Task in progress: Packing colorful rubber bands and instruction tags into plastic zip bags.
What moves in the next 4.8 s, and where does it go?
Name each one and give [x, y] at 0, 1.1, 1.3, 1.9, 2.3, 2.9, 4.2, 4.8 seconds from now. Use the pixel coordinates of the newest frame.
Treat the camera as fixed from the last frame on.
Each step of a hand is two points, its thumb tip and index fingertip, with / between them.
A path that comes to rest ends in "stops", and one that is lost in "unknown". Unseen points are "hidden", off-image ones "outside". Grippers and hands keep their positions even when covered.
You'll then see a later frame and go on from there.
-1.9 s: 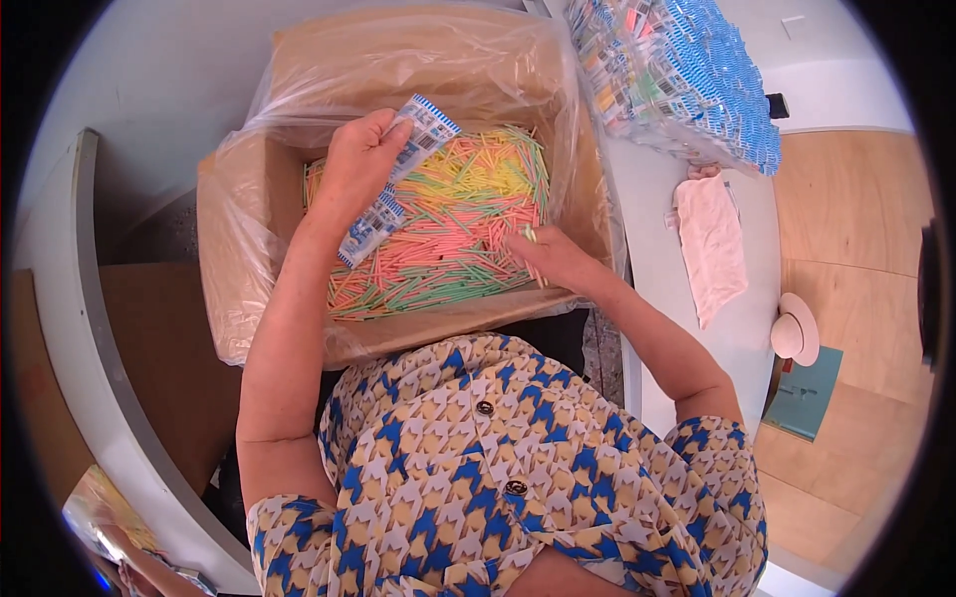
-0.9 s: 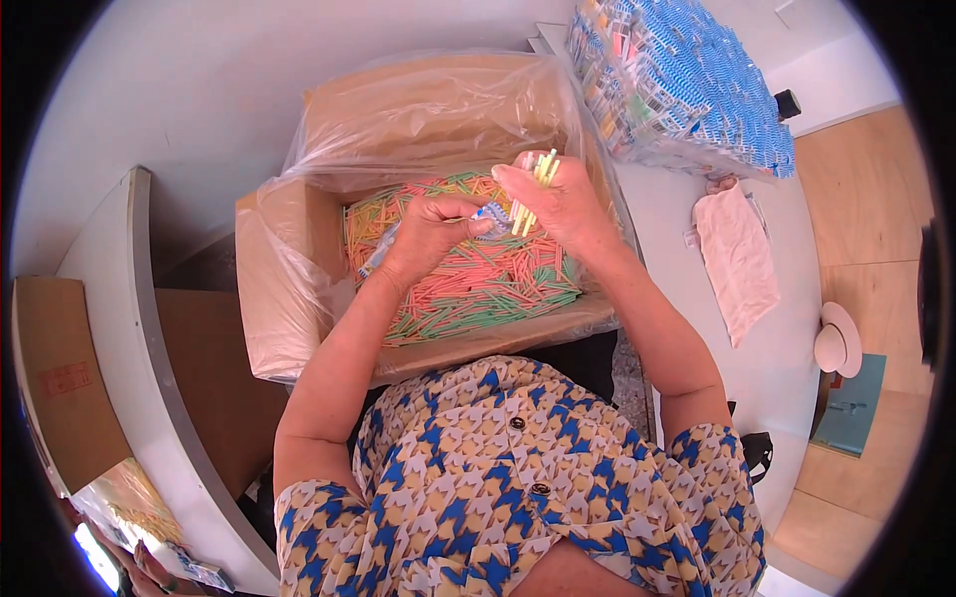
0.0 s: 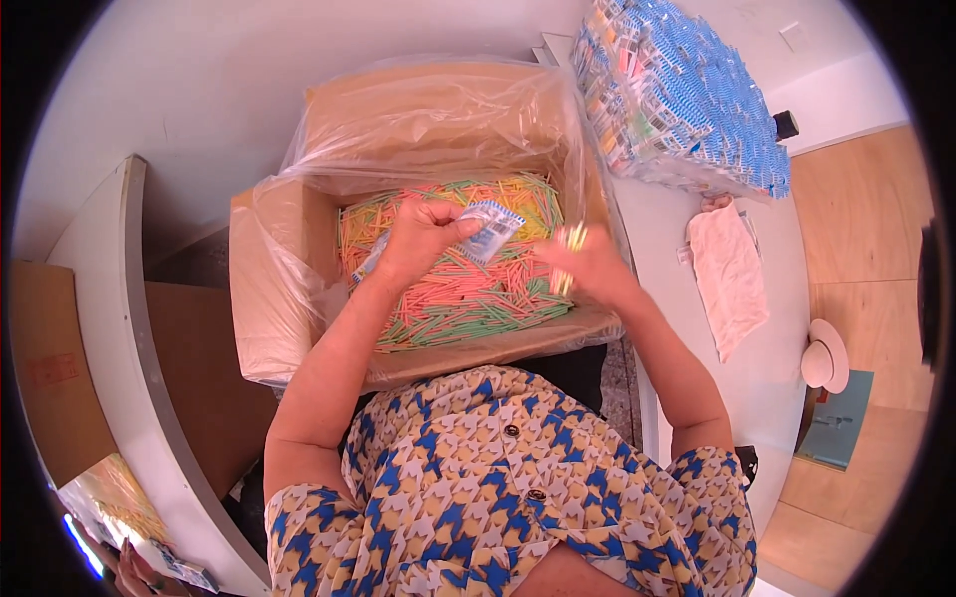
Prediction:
blue-striped printed zip bag: [490, 230] [497, 215] [494, 225] [742, 276] [736, 265] stops
blue-striped printed zip bag: hidden hidden hidden hidden hidden [461, 228] [414, 160] [429, 162]
left hand: [473, 227]/[478, 225] [482, 227]/[489, 223] [473, 236]/[477, 231] [387, 262]/[377, 226] [368, 241]/[365, 233] [451, 217]/[451, 225] [408, 153]/[414, 159] [419, 157]/[424, 163]
right hand: [538, 256]/[547, 264] [498, 218]/[498, 184] [516, 240]/[517, 207] [750, 267]/[766, 256] [720, 249]/[735, 231] [464, 206]/[470, 200] [495, 279]/[494, 274] [494, 277]/[501, 269]

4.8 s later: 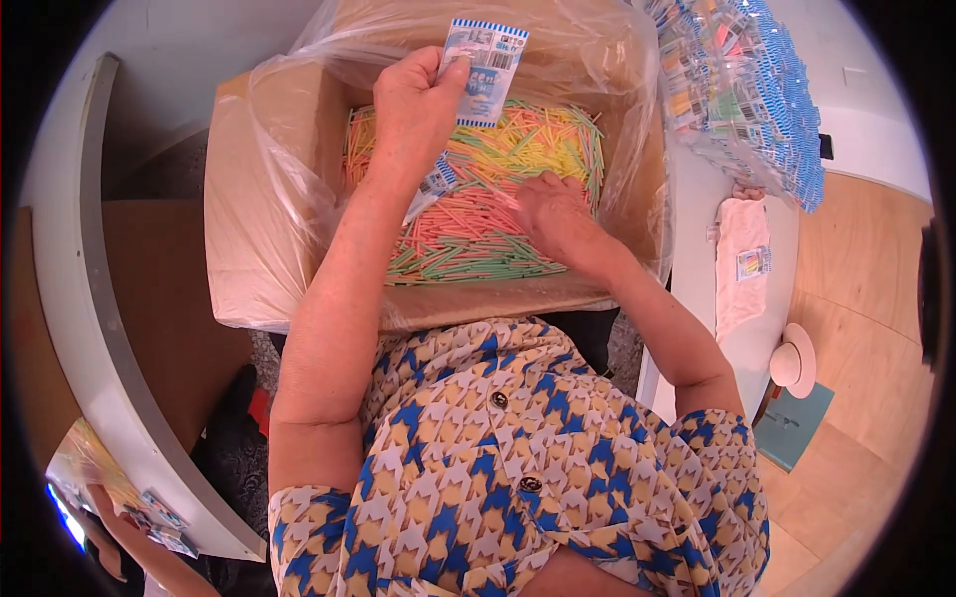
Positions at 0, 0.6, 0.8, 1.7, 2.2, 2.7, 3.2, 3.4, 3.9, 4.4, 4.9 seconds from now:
blue-striped printed zip bag: [482, 72] [464, 80] [480, 99] [537, 154] [531, 136] [690, 213] [746, 272] [756, 272] stops
blue-striped printed zip bag: hidden hidden hidden hidden hidden hidden hidden hidden [451, 163] [489, 97] [487, 105]
bunch of pink sticks: [511, 200] [516, 109] [542, 138] [593, 133] [549, 124] hidden hidden hidden hidden hidden hidden
left hand: [463, 63]/[466, 71] [449, 72]/[460, 74] [467, 86]/[477, 91] [519, 163]/[528, 150] [516, 144]/[525, 138] [407, 160]/[399, 147] [381, 177]/[369, 155] [369, 162]/[364, 149] [442, 140]/[445, 141] [469, 93]/[466, 99] [471, 103]/[471, 110]
right hand: [513, 213]/[522, 206] [501, 100]/[506, 115] [534, 107]/[534, 131] [571, 112]/[567, 126] [555, 123]/[553, 111] [705, 216]/[709, 202] [760, 273]/[775, 273] [757, 266]/[771, 261] [475, 144]/[479, 126] [520, 188]/[520, 185] [525, 178]/[531, 179]

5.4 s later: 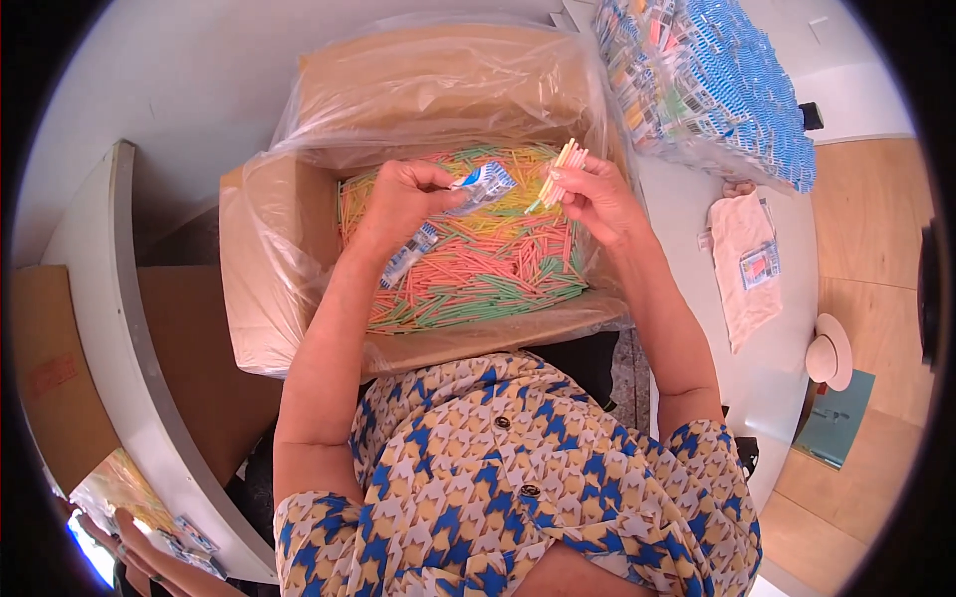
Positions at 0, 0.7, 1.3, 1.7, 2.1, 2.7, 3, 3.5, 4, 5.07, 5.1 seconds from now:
blue-striped printed zip bag: [481, 188] [494, 261] [510, 261] [521, 252] [511, 217] [510, 216] [515, 203] [508, 197] [510, 191] [753, 264] [757, 265]
bunch of yellow and pink sticks: [559, 176] [549, 177] [509, 201] [523, 196] [534, 197] [552, 199] [535, 170] [529, 161] hidden hidden hidden
left hand: [460, 197]/[461, 193] [484, 252]/[496, 247] [494, 257]/[506, 246] [501, 246]/[507, 238] [488, 220]/[494, 215] [493, 224]/[502, 211] [493, 226]/[503, 215] [492, 217]/[499, 209] [482, 213]/[488, 212] [370, 220]/[370, 202] [367, 218]/[369, 202]
right hand: [554, 171]/[549, 170] [545, 174]/[540, 172] [498, 218]/[505, 217] [491, 201]/[507, 204] [532, 272]/[541, 271] [527, 168]/[541, 184] [506, 160]/[530, 179] [491, 157]/[533, 173] [509, 205]/[513, 168] [725, 248]/[740, 235] [700, 245]/[713, 231]

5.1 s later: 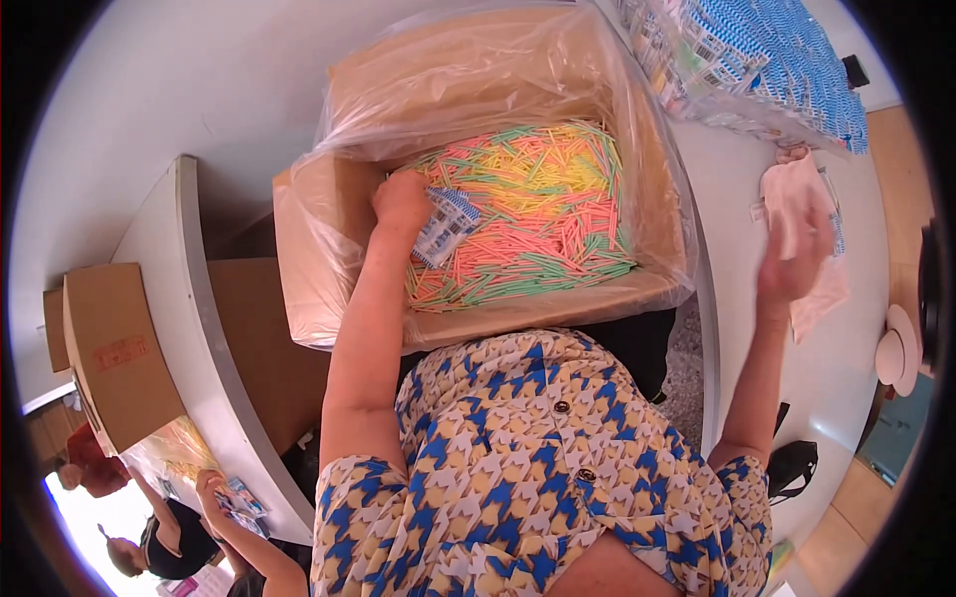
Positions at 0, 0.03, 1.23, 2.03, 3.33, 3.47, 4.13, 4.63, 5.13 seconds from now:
blue-striped printed zip bag: hidden hidden [477, 190] [481, 149] stops
bunch of green sticks: hidden hidden hidden [568, 231] [566, 218] [565, 202] [538, 122] [560, 125] [550, 142]
left hand: [425, 208]/[425, 191] [422, 207]/[424, 191] [445, 182]/[448, 182] [460, 150]/[452, 160] stops
right hand: [781, 215]/[794, 198] [752, 211]/[762, 194] [574, 260]/[571, 255] [577, 242]/[580, 231] [564, 235]/[573, 251] [557, 213]/[564, 228] [521, 126]/[527, 135] [531, 131]/[541, 131] [529, 133]/[536, 146]

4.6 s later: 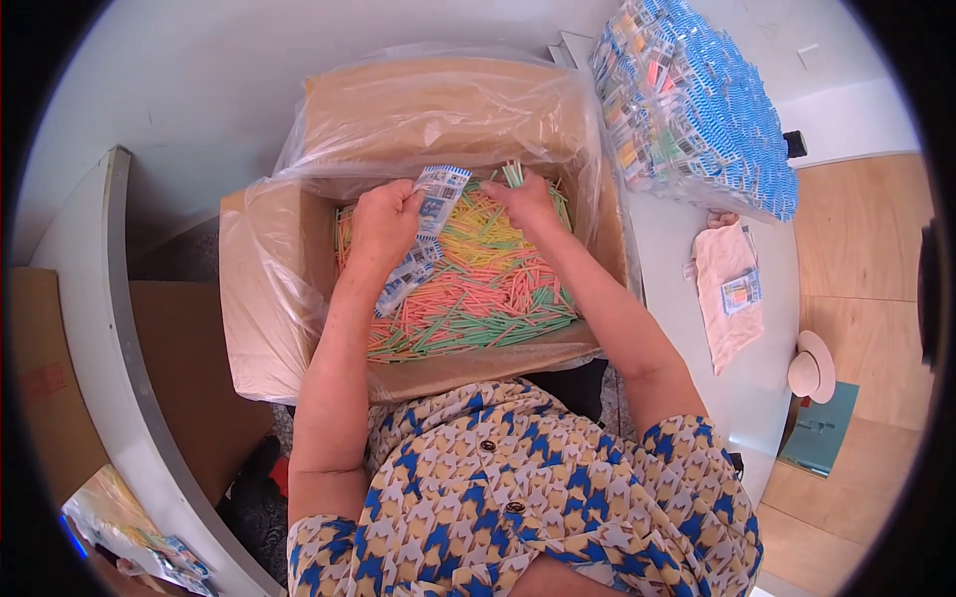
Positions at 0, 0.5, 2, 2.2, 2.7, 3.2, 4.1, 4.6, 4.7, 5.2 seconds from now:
blue-striped printed zip bag: [439, 199] [441, 200] [472, 226] [480, 235] [514, 309] [513, 313] [514, 308] [513, 289] [511, 288] [502, 335]
bunch of green sticks: [512, 178] [504, 196] [537, 244] [539, 310] [537, 242] [518, 246] [527, 236] [533, 312] [545, 311] [535, 273]
left hand: [420, 196]/[414, 200] [421, 195]/[413, 201] [465, 215]/[479, 210] [471, 218]/[482, 215] [507, 295]/[519, 292] [508, 291]/[514, 291] [507, 286]/[512, 283] [500, 273]/[502, 276] [498, 270]/[498, 272] [496, 321]/[496, 320]
right hand: [484, 180]/[493, 180] [485, 183]/[490, 198] [528, 208]/[518, 223] [511, 287]/[521, 306] [521, 218]/[500, 213] [505, 234]/[479, 226] [497, 233]/[512, 236] [522, 315]/[522, 302] [531, 310]/[531, 299] [521, 255]/[525, 270]

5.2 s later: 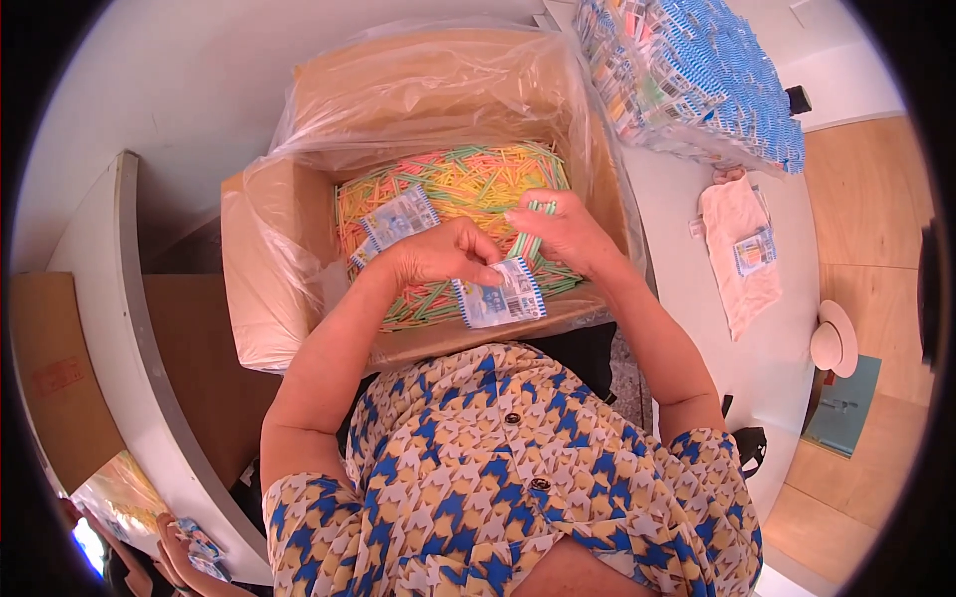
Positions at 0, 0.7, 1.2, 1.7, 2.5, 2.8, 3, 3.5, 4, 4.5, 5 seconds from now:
blue-striped printed zip bag: [500, 294] [504, 228] [503, 213] [500, 208] [752, 255] stops
blue-striped printed zip bag: hidden hidden hidden hidden hidden [407, 213] [401, 202] [453, 188] [448, 158] [436, 154] [413, 153]
bunch of green sticks: [532, 231] [566, 222] [553, 204] [502, 208] hidden hidden hidden hidden hidden hidden hidden
bunch of pink sticks: hidden hidden hidden hidden hidden hidden hidden hidden hidden [493, 230] [476, 171]
left hand: [496, 283]/[496, 283] [494, 219]/[498, 221] [485, 212]/[489, 204] [484, 202]/[492, 199] [382, 232]/[375, 188] [392, 235]/[376, 204] [385, 222]/[375, 197] [443, 186]/[453, 183] [429, 154]/[433, 158] [426, 149]/[414, 160] [402, 144]/[414, 144]
right hand: [515, 213]/[522, 229] [545, 201]/[552, 213] [536, 180]/[543, 196] [517, 182]/[528, 172] [763, 263]/[777, 247] [748, 251]/[767, 238] [706, 238]/[716, 223] [472, 201]/[479, 192] [487, 258]/[488, 248] [506, 244]/[509, 236] [462, 159]/[462, 171]

